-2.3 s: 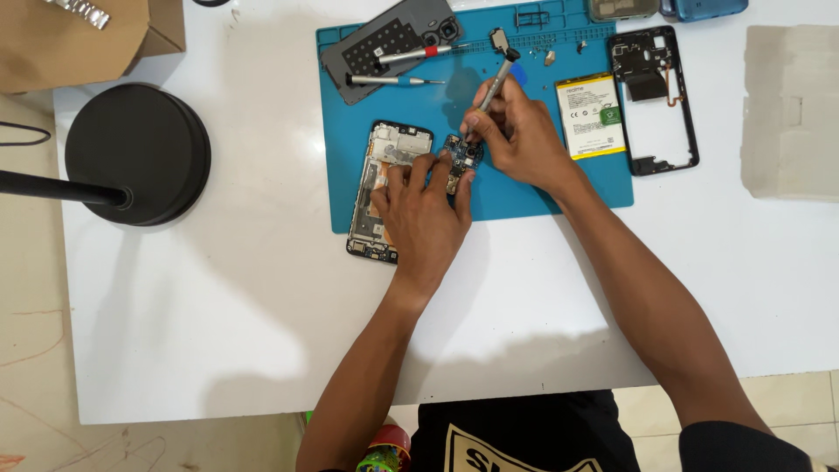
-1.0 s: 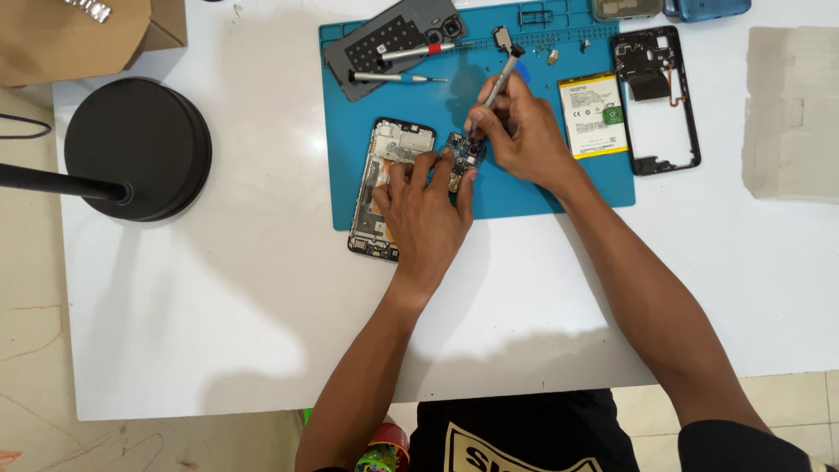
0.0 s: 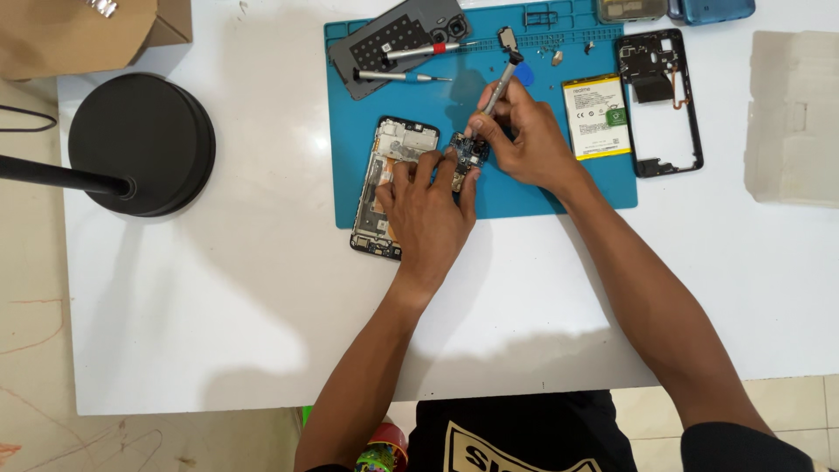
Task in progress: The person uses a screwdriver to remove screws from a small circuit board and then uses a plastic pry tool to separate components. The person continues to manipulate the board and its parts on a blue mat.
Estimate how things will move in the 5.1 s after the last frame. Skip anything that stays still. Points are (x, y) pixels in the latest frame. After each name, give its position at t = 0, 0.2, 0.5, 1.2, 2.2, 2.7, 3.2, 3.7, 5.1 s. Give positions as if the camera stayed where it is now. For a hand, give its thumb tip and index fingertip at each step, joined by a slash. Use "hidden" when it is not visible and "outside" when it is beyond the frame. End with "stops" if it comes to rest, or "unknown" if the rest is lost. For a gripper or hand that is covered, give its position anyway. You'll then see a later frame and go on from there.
silver screwdriver with yellow band: (497, 93) (499, 89) (517, 87) (446, 160) (412, 129) (417, 136) (409, 169) hidden hidden
small phone circuit board: (467, 156) (464, 157) (469, 153) (453, 140) (455, 152) stops
left hand: (476, 174)/(452, 157) (475, 172)/(451, 155) (459, 168)/(451, 149) (460, 168)/(459, 157) (407, 132)/(424, 143) (414, 142)/(419, 154) (426, 154)/(421, 151) (440, 164)/(436, 158) (446, 167)/(442, 175)
right hand: (467, 119)/(475, 98) (469, 110)/(480, 97) (477, 102)/(488, 85) (455, 151)/(437, 136) (454, 196)/(453, 145) (455, 194)/(459, 142) (454, 196)/(464, 133) (455, 197)/(470, 135) (457, 195)/(468, 142)

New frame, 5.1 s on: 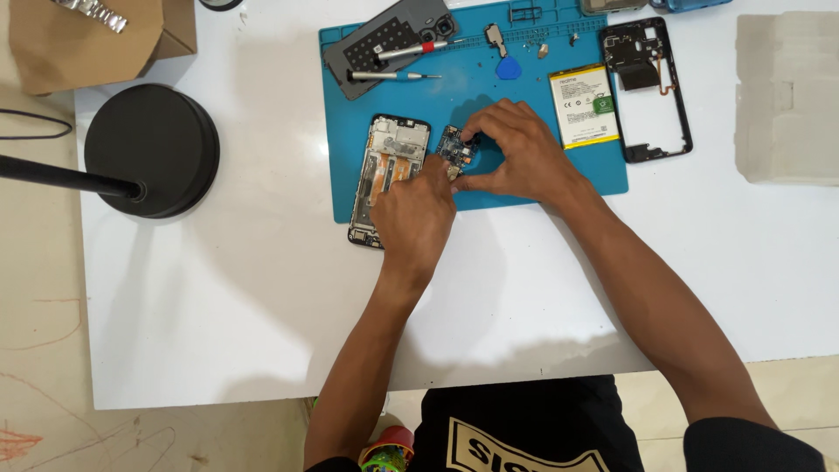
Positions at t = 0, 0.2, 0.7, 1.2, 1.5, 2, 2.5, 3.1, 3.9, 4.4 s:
left hand: (444, 165)/(441, 174) (445, 164)/(442, 173) (444, 165)/(441, 171) (443, 168)/(439, 176) (443, 166)/(440, 173) (433, 170)/(427, 175) (420, 167)/(416, 166) (422, 180)/(416, 181) stops
right hand: (456, 193)/(465, 140) (459, 194)/(457, 141) (458, 194)/(453, 145) (457, 195)/(462, 139) (458, 194)/(461, 133) (454, 197)/(455, 143) (453, 199)/(449, 155) (450, 198)/(446, 158) (454, 198)/(451, 162) (454, 197)/(454, 159)

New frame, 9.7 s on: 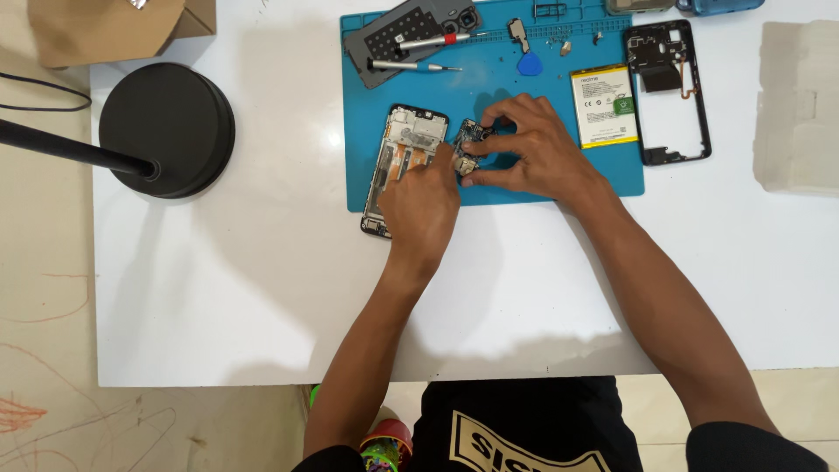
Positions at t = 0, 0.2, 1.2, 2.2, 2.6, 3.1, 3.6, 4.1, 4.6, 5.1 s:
left hand: (451, 160)/(442, 160) (448, 164)/(444, 162) (449, 163)/(442, 158) (438, 176)/(432, 179) (439, 177)/(433, 181) (444, 172)/(438, 176) (442, 179)/(433, 179) (443, 177)/(435, 178) (444, 177)/(435, 174) (438, 186)/(438, 165)

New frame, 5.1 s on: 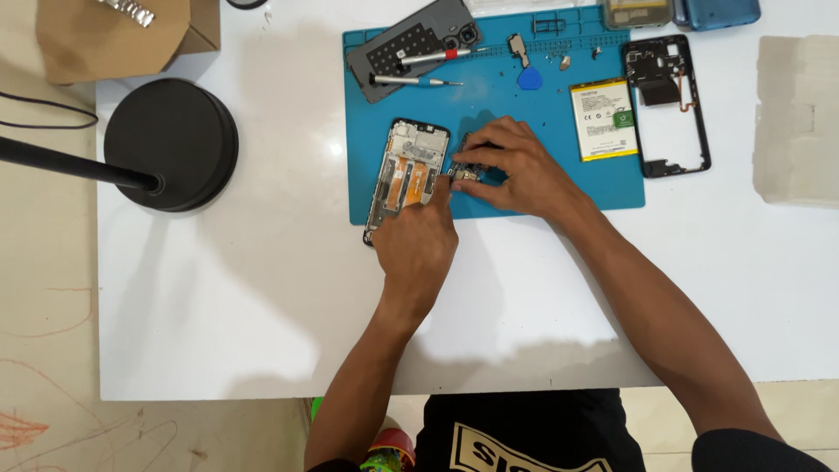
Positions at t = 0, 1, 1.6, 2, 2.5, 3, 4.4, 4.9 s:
right hand: (457, 195)/(451, 162) (454, 189)/(444, 172) (454, 187)/(442, 169) (454, 186)/(442, 165) (455, 185)/(443, 163) (455, 182)/(444, 162) (454, 188)/(455, 146) (453, 186)/(451, 144)

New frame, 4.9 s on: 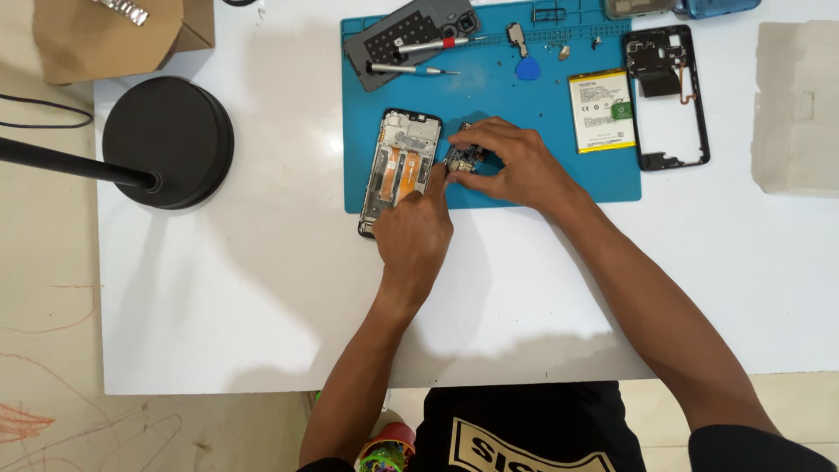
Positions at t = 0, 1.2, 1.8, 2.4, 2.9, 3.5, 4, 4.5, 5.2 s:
left hand: (436, 187)/(438, 168) (453, 171)/(448, 148) (434, 181)/(435, 162) (433, 189)/(439, 163) (432, 195)/(437, 165) (435, 194)/(442, 162) stops
right hand: (451, 181)/(449, 138) (461, 134)/(460, 136) (446, 178)/(458, 123) (449, 182)/(451, 126) (449, 184)/(454, 128) (453, 184)/(457, 128) (456, 184)/(466, 96) stops

